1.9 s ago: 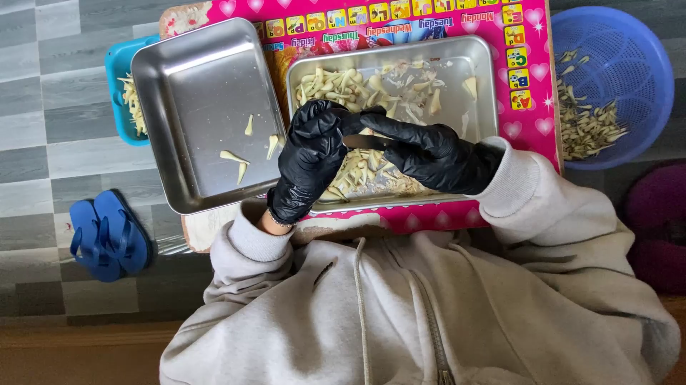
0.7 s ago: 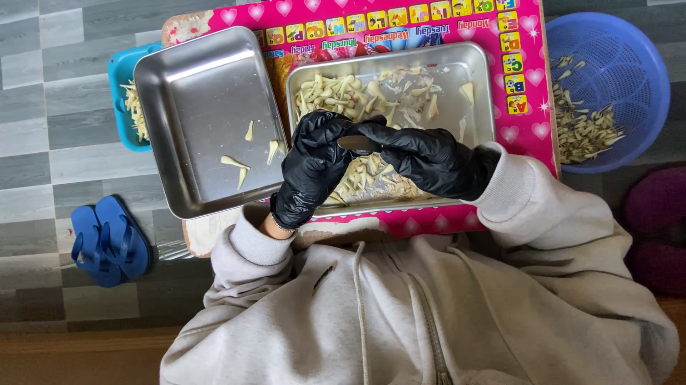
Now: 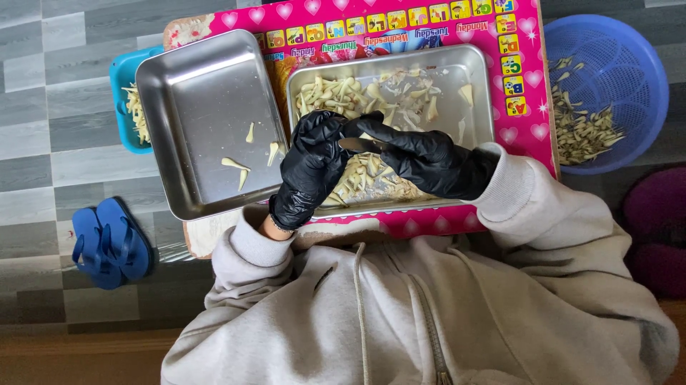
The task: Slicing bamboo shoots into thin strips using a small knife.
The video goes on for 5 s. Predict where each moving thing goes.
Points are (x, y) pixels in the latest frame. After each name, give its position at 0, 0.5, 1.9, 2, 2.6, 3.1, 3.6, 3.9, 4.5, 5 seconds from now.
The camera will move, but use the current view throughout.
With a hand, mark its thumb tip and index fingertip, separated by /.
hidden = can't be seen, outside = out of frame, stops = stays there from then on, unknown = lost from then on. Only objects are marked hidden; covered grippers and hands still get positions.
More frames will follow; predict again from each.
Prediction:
left hand: (360, 153)/(331, 115) (346, 150)/(345, 130) (363, 170)/(347, 123) (350, 151)/(358, 138) (356, 148)/(359, 132) (351, 153)/(359, 138) (350, 153)/(350, 130) (355, 151)/(354, 129) (353, 155)/(353, 133) (355, 153)/(359, 133)
right hand: (375, 157)/(366, 125) (375, 151)/(367, 128) (383, 153)/(376, 128) (375, 148)/(362, 124) (382, 152)/(373, 124) (384, 156)/(373, 121) (385, 150)/(375, 117) (391, 152)/(374, 122) (376, 155)/(365, 127) (394, 153)/(379, 124)

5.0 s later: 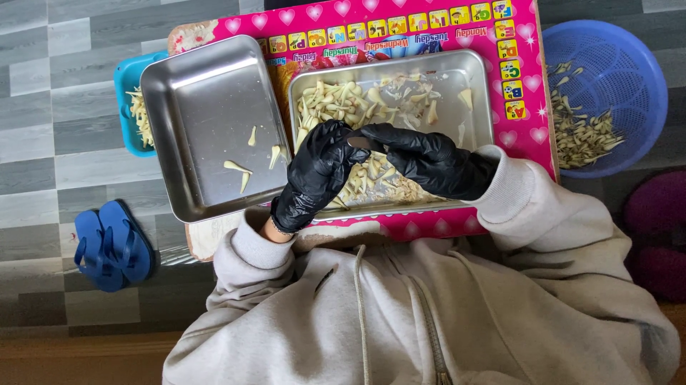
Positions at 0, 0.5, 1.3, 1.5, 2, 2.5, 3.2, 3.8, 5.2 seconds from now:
left hand: (355, 157)/(360, 137) (358, 158)/(354, 139) (349, 154)/(370, 112) (350, 154)/(356, 131) (358, 145)/(336, 116) (351, 151)/(356, 137) (366, 152)/(341, 122) (366, 145)/(339, 113) (373, 148)/(362, 127)

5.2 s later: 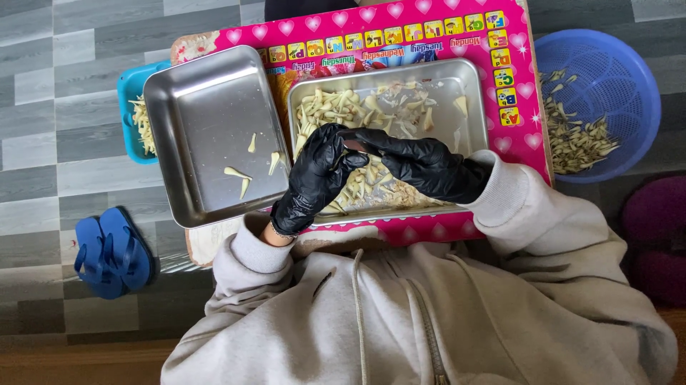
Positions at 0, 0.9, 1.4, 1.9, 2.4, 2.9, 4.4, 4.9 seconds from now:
small knife: (368, 149) (368, 146) (368, 151) (367, 147) (371, 129) stops
pale tapered bamboo shoot piece: hidden (363, 152) (358, 148) (353, 144) (347, 139) (250, 136) (261, 171) (261, 171)
left hand: (372, 154)/(361, 134) (370, 158)/(347, 133) (361, 155)/(359, 135) (356, 156)/(359, 147) (351, 149)/(350, 135) (259, 134)/(247, 124) (365, 155)/(370, 152) (349, 143)/(361, 144)
right hand: (389, 161)/(371, 129) (383, 163)/(368, 131) (389, 168)/(369, 140) (389, 169)/(369, 143) (389, 151)/(374, 115) (391, 156)/(372, 124) (393, 149)/(378, 120) (390, 159)/(375, 112)

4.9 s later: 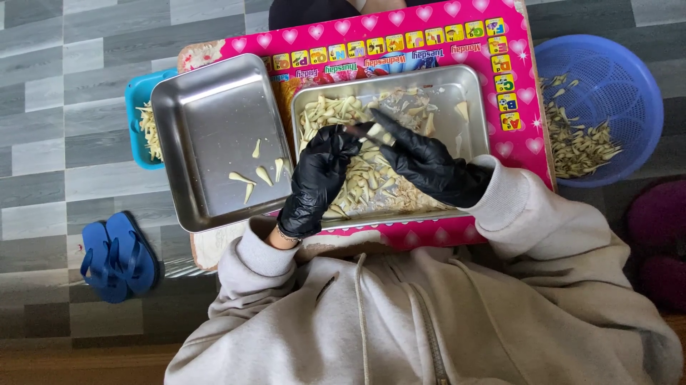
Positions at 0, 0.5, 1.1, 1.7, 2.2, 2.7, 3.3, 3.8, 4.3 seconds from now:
left hand: (349, 147)/(362, 147) (360, 161)/(362, 147) (360, 153)/(361, 145) (351, 158)/(363, 165) (357, 159)/(365, 149) (353, 163)/(367, 162) (351, 163)/(363, 166) (359, 171)/(367, 162) (360, 168)/(368, 160)
right hand: (389, 162)/(374, 116) (387, 153)/(376, 128) (391, 161)/(370, 136) (392, 163)/(373, 142) (396, 163)/(377, 140) (390, 163)/(373, 128) (393, 154)/(374, 131) (389, 156)/(375, 132) (383, 163)/(364, 136)

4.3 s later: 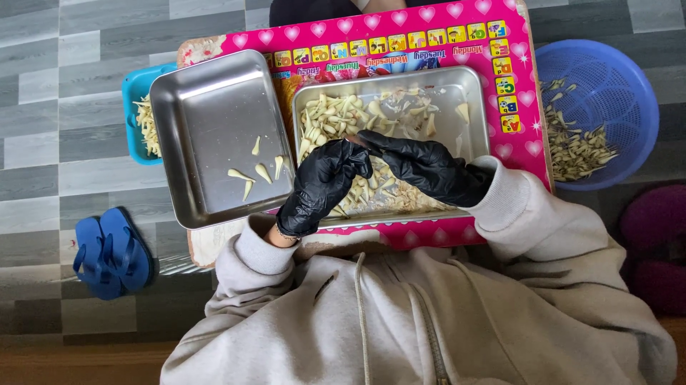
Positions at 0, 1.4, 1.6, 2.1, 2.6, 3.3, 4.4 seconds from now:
left hand: (360, 167)/(368, 159) (367, 156)/(367, 146) (365, 155)/(360, 144) (372, 152)/(352, 132) (375, 152)/(357, 134) (374, 155)/(365, 143) (365, 156)/(370, 149)

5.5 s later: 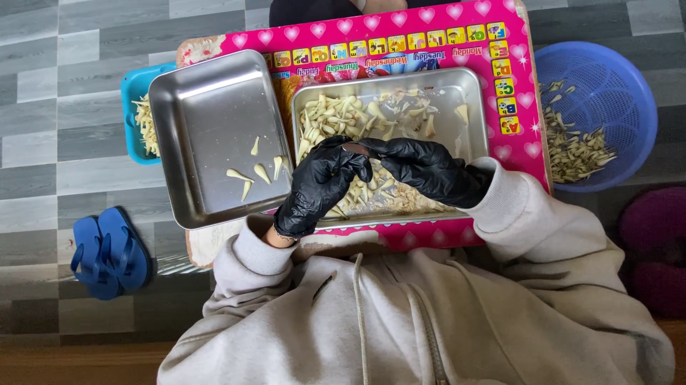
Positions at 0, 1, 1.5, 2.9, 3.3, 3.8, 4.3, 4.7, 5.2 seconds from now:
small knife: (366, 151) (367, 150) (367, 152) (378, 132) (377, 132) (365, 136) (372, 140) stops
left hand: (361, 170)/(371, 159) (364, 163)/(373, 159) (364, 166)/(370, 153) (372, 154)/(367, 138) (372, 152)/(368, 136) (366, 158)/(359, 140) (362, 159)/(364, 141) stops
right hand: (389, 166)/(379, 142) (387, 161)/(372, 142) (384, 170)/(369, 138) (399, 148)/(381, 136) (404, 149)/(383, 144) (390, 139)/(374, 131) (391, 159)/(371, 130) (399, 150)/(384, 132) (401, 151)/(378, 135)

